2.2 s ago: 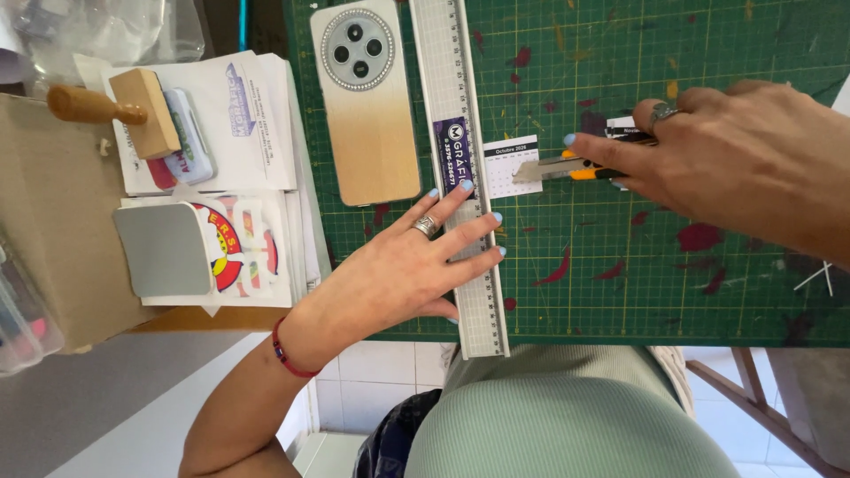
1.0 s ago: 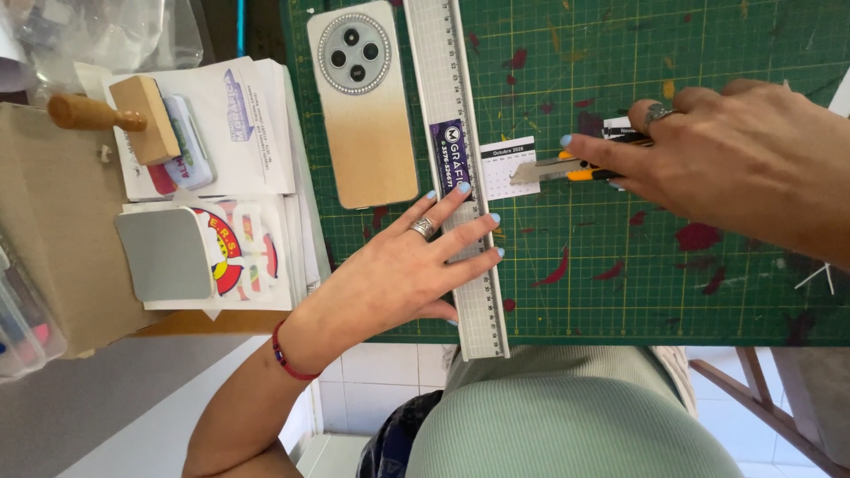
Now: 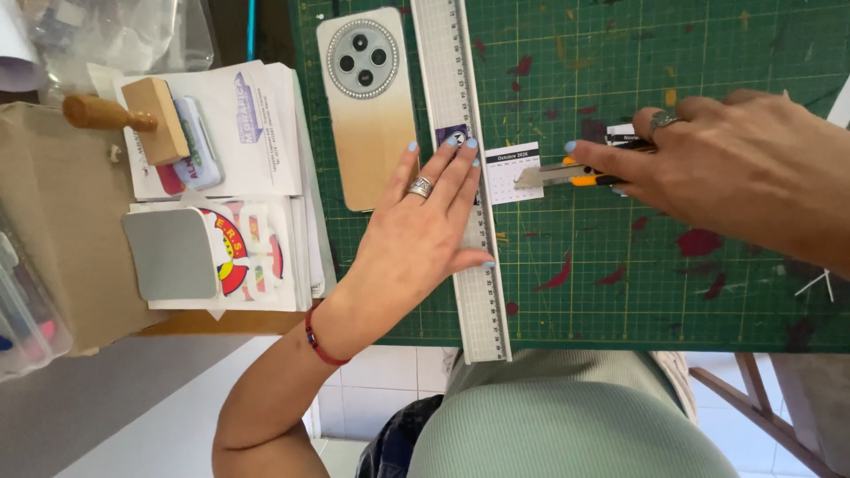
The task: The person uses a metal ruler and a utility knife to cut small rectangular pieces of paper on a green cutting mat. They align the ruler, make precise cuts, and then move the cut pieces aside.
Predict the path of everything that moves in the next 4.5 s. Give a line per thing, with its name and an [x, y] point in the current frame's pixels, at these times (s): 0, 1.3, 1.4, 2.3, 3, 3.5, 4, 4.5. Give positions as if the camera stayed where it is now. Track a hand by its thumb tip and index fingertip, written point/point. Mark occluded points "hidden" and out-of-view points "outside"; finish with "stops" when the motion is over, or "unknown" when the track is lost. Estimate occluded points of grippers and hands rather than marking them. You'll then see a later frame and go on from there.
black and yellow utility knife: [598, 171] [500, 187] [498, 190] [505, 239] [539, 234] [658, 183] [689, 245] [645, 260]
small October calendar cards: [514, 173] [505, 171] [505, 171] [505, 171] [505, 171] [505, 171] [505, 171] [550, 200]
left hand: [491, 258]/[471, 165] [489, 254]/[470, 160] [487, 253]/[469, 163] [487, 254]/[466, 156] [484, 255]/[467, 156] [483, 257]/[466, 165] [535, 253]/[520, 192] [517, 194]/[514, 157]
right hand: [641, 191]/[577, 135] [533, 244]/[508, 175] [533, 245]/[508, 178] [540, 295]/[516, 227] [552, 295]/[559, 223] [689, 235]/[690, 170] [724, 282]/[703, 217] [675, 285]/[656, 243]

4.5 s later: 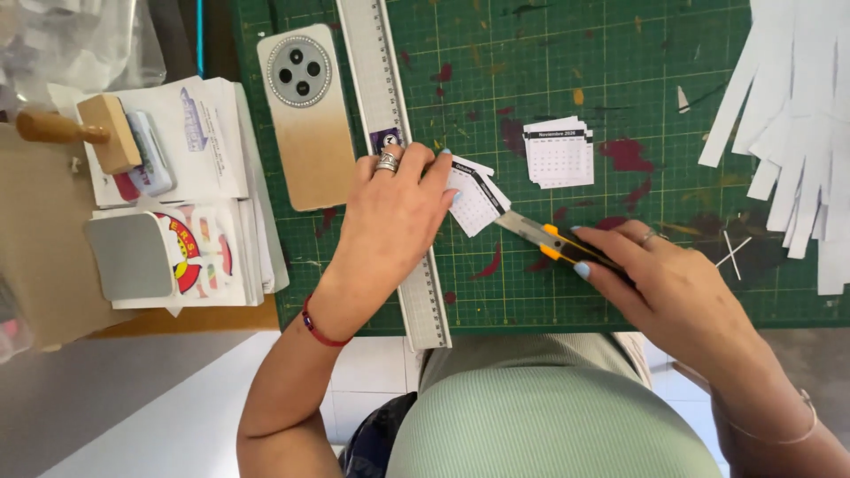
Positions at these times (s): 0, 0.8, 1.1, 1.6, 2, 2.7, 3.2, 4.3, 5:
metal ruler with purple sticker: [389, 159] [389, 159] [389, 159] [389, 159] [389, 159] [391, 168] [381, 159] [370, 151] [368, 153]
black and yellow utility knife: [568, 248] [539, 226] [561, 229] [686, 229] [668, 231] [550, 243] [551, 241] [471, 194] [454, 185]
small October calendar cards: [474, 195] [466, 191] [468, 197] [559, 157] [544, 145] stops
left hand: [448, 191]/[441, 157] [449, 207]/[451, 155] [450, 195]/[457, 172] [526, 138]/[542, 128] [504, 188]/[504, 128] [450, 313]/[397, 250] [411, 315]/[371, 258] [380, 312]/[388, 247] [380, 312]/[385, 248]
right hand: [592, 269]/[579, 232] [559, 245]/[551, 208] [581, 253]/[573, 211] [704, 256]/[709, 210] [687, 259]/[691, 212] [574, 271]/[564, 225] [577, 270]/[566, 224] [494, 210]/[479, 174] [518, 198]/[441, 175]

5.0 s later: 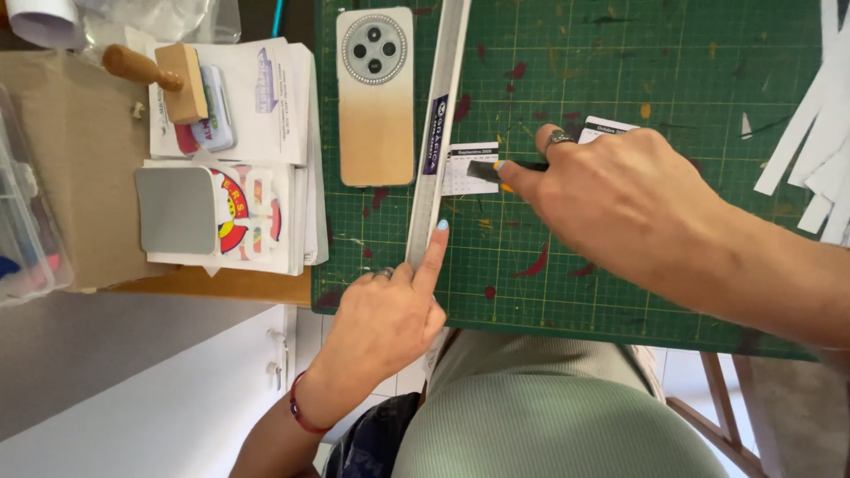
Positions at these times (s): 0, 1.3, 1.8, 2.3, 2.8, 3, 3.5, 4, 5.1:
black and yellow utility knife: [526, 175] [623, 209] [597, 195] [580, 208] [726, 228] [738, 220] [728, 220] [722, 218] [736, 196]
small October calendar cards: [604, 129] [604, 129] [604, 129] [604, 129] [604, 129] [604, 129] [604, 129] [617, 150] hidden
stack of small calendar cards: [631, 162] [631, 162] [631, 162] [631, 162] [631, 162] [631, 162] [631, 162] [621, 168] [647, 115]
small September calendar cards: [470, 169] [510, 173] [502, 171] [501, 177] [581, 170] [617, 141] [619, 129] [598, 181] hidden
left hand: [424, 295]/[442, 231] [484, 246]/[482, 204] [482, 190]/[479, 136] [478, 184]/[487, 150] [561, 161]/[570, 158] [592, 140]/[603, 129] [598, 173]/[615, 106] [595, 184]/[609, 118] [604, 94]/[631, 97]
right hand: [590, 196]/[514, 164] [664, 234]/[630, 196] [626, 214]/[596, 181] [613, 228]/[581, 194] [745, 256]/[730, 205] [760, 246]/[742, 201] [756, 244]/[733, 199] [749, 242]/[727, 196] [742, 230]/[764, 178]

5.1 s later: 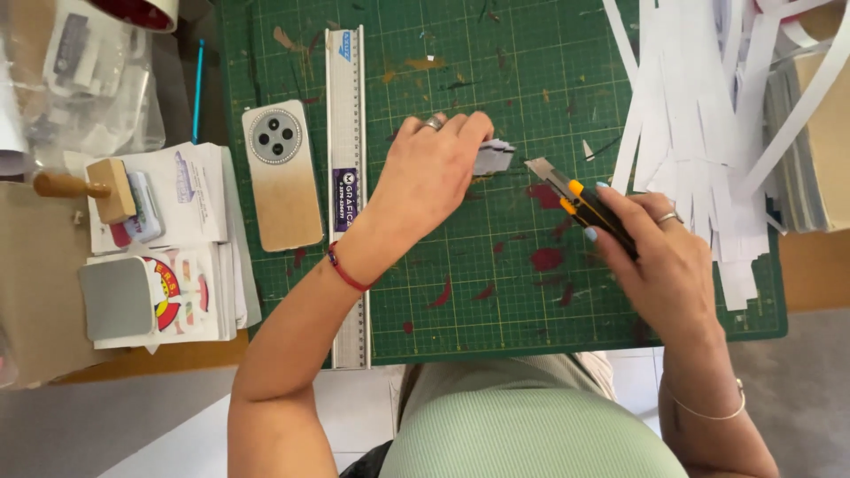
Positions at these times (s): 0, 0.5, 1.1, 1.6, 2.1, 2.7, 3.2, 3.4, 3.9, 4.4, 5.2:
black and yellow utility knife: [590, 208] [542, 197] [527, 195] [524, 202] [570, 195] [640, 200] [659, 58] [706, 53] [671, 64] [783, 23] outside
stack of small calendar cards: [489, 157] [483, 160] [473, 172] [480, 161] [498, 128] [543, 49] [532, 11] outside outside outside outside
pile of white paper offcut strips: [693, 146] [693, 146] [693, 146] [693, 146] [693, 146] [693, 146] [693, 146] [706, 104] [703, 96] [699, 116] [732, 120]
left hand: [456, 145]/[475, 144] [456, 172]/[462, 154] [463, 179]/[462, 165] [467, 171]/[468, 158] [486, 142]/[495, 122] [516, 47]/[532, 32] [513, 7]/outside outside outside [639, 145]/[635, 47] [696, 183]/[687, 89]
right hand: [601, 236]/[607, 190] [549, 233]/[560, 194] [544, 236]/[544, 175] [542, 241]/[539, 176] [568, 230]/[587, 169] [640, 234]/[665, 175] [706, 101]/[671, 34] [736, 105]/[717, 34] [709, 121]/[683, 47] [788, 77]/outside outside

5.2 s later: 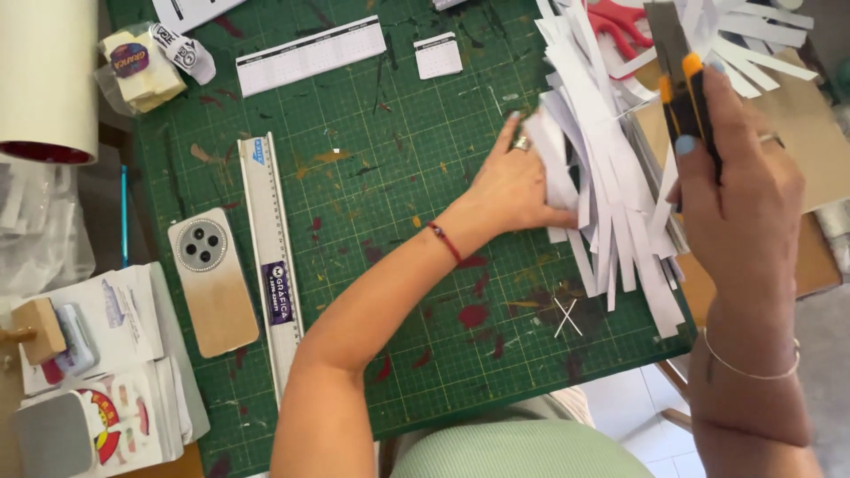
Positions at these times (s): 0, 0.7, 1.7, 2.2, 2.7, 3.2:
black and yellow utility knife: [689, 113] [659, 237] [544, 242] stops
pile of white paper offcut strips: [604, 166] [583, 159] [578, 166] stops
long printed calendar strip: [311, 56] [311, 56] [315, 54] [332, 34] [337, 24] [332, 8]
left hand: [588, 225]/[564, 142] [567, 153]/[516, 162] [356, 61]/[340, 47] [340, 41]/[328, 5] [320, 44]/outside [358, 46]/[340, 42]
right hand: [698, 144]/[707, 77] [659, 260]/[676, 209] [555, 265]/[552, 222] stops

